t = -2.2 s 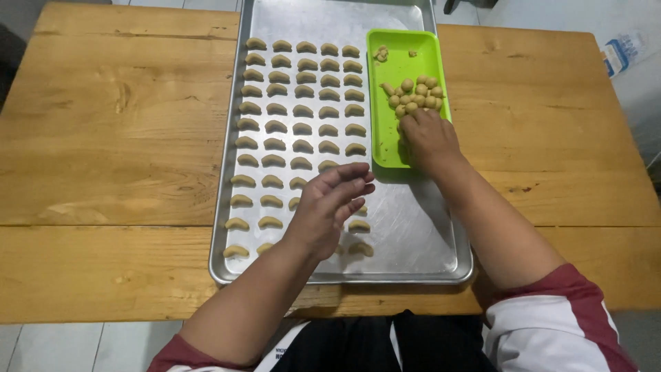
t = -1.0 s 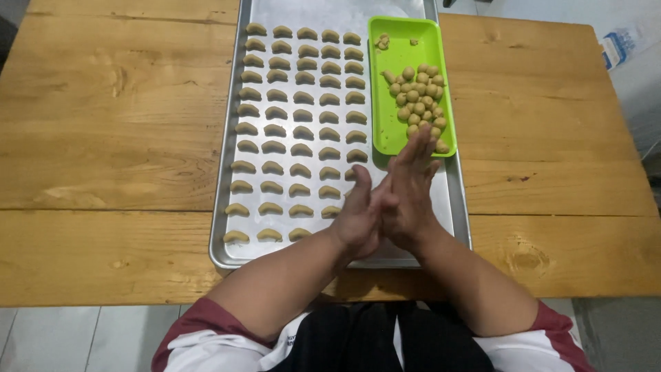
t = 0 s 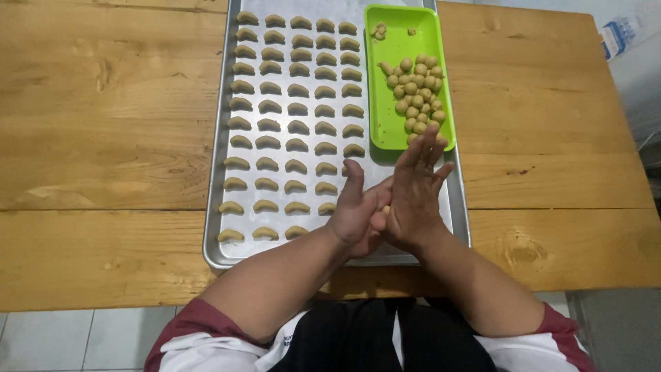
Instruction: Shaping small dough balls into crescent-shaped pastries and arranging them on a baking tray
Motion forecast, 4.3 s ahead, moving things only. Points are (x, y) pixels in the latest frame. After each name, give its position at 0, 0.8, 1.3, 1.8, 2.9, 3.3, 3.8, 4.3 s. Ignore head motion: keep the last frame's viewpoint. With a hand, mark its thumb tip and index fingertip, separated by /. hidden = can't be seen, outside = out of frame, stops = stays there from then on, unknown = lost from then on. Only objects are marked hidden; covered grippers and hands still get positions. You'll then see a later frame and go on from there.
left hand: (337, 160)/(419, 161) (344, 161)/(396, 166) (339, 159)/(395, 161) (337, 156)/(391, 162) (347, 163)/(408, 167) (359, 160)/(414, 152) (341, 169)/(408, 164) (348, 176)/(417, 170)
right hand: (358, 214)/(411, 142) (380, 222)/(371, 214) (371, 217)/(360, 217) (376, 224)/(364, 210) (364, 242)/(389, 153) (358, 239)/(394, 153) (352, 279)/(380, 178) (362, 226)/(428, 146)

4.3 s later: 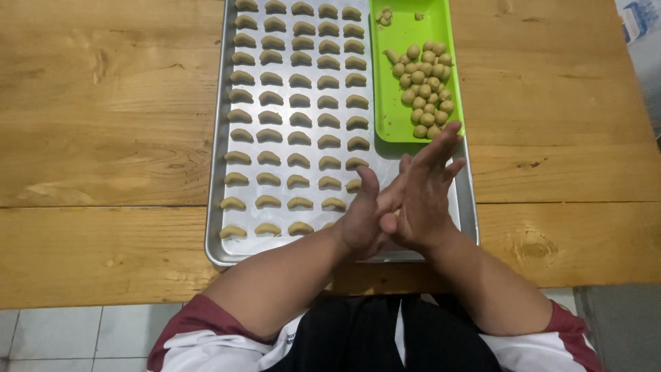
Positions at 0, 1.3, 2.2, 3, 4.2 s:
left hand: (351, 173)/(423, 166) (339, 156)/(415, 148) (343, 151)/(423, 143) (340, 155)/(401, 157) (377, 155)/(405, 160)
right hand: (367, 224)/(436, 140) (350, 216)/(415, 142) (354, 243)/(388, 150) (380, 219)/(378, 198) (384, 199)/(376, 197)

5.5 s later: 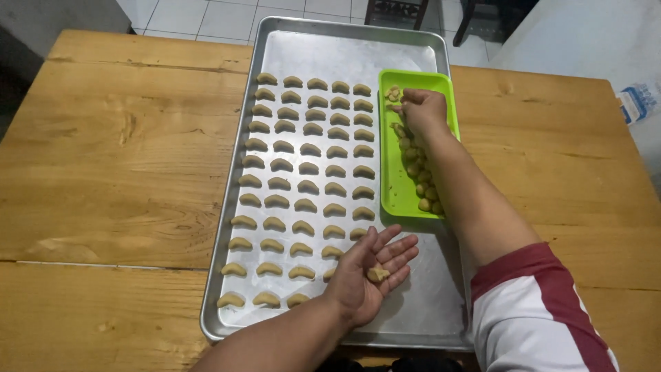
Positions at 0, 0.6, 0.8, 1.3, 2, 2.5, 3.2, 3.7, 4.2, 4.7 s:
bunch of dough scraps: (393, 95) (395, 130) (396, 144) (398, 182) stops
left hand: (373, 228)/(401, 229) (385, 237)/(402, 238) (385, 236)/(401, 235) (369, 226)/(388, 220) (343, 243)/(408, 244) (357, 260)/(434, 249) (367, 259)/(440, 250) (348, 253)/(430, 238) (332, 302)/(422, 234) (375, 258)/(445, 254)
right hand: (401, 105)/(404, 91) (400, 110)/(390, 102) (405, 109)/(395, 102) (411, 190)/(401, 170) (357, 365)/(376, 262) (371, 316)/(430, 224) (367, 296)/(432, 233) outside/(392, 273) (373, 312)/(422, 226) (365, 360)/(422, 247)

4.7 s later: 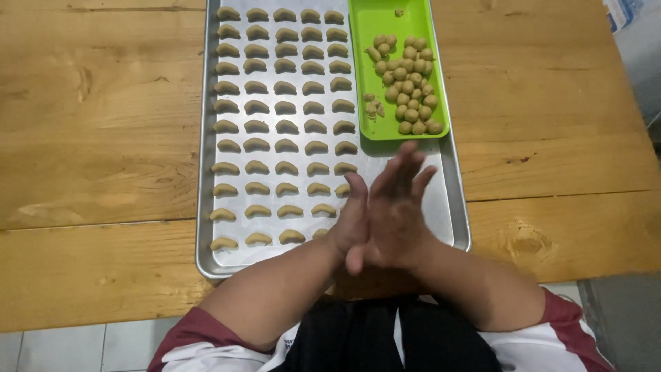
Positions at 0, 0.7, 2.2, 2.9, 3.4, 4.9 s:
dough piece: hidden hidden hidden (374, 214) hidden (384, 229)
left hand: (349, 176)/(420, 168) (338, 206)/(395, 159) (335, 178)/(410, 148) (312, 167)/(388, 157) (409, 203)/(400, 157) (357, 157)/(361, 145)
right hand: (349, 271)/(395, 160) (372, 231)/(415, 136) (362, 267)/(392, 160) (374, 235)/(388, 179) (391, 226)/(388, 230) (406, 183)/(407, 165)

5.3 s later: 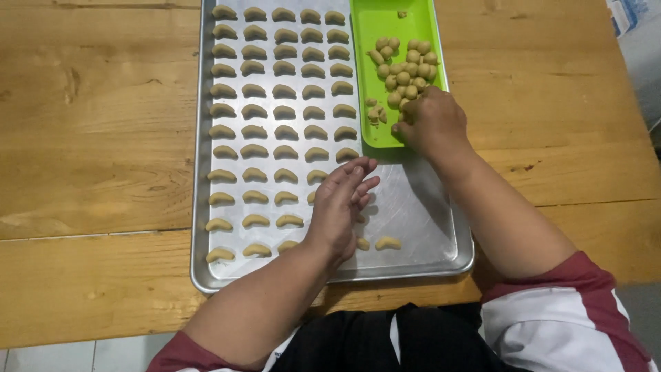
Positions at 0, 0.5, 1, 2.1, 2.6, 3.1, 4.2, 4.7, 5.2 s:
dough piece: (405, 114) (416, 121) (387, 246) hidden hidden hidden hidden hidden hidden
left hand: (360, 167)/(368, 157) (359, 167)/(365, 158) (339, 166)/(408, 169) (336, 206)/(397, 183) (334, 182)/(414, 168) (333, 187)/(413, 182) (336, 192)/(414, 183) (346, 185)/(421, 186) (333, 185)/(405, 172)
right hand: (401, 127)/(406, 120) (399, 124)/(409, 121) (381, 239)/(376, 155) (349, 289)/(399, 184) (365, 237)/(406, 162) (342, 252)/(411, 170) (368, 259)/(420, 156) (345, 298)/(392, 183) (346, 317)/(377, 205)

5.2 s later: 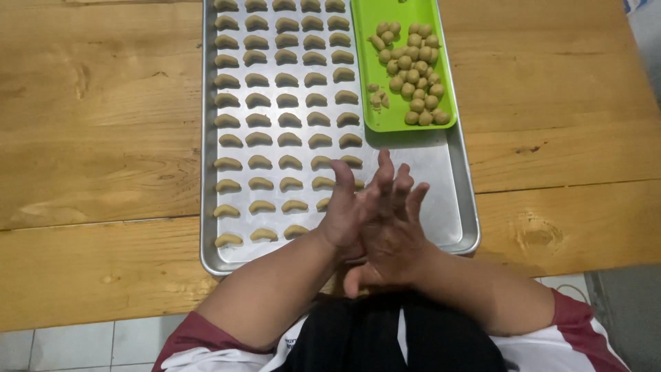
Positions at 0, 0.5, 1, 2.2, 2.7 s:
right hand: (349, 293)/(377, 182) (356, 266)/(394, 159) (359, 233)/(409, 137) (355, 245)/(406, 140) (348, 282)/(388, 162)

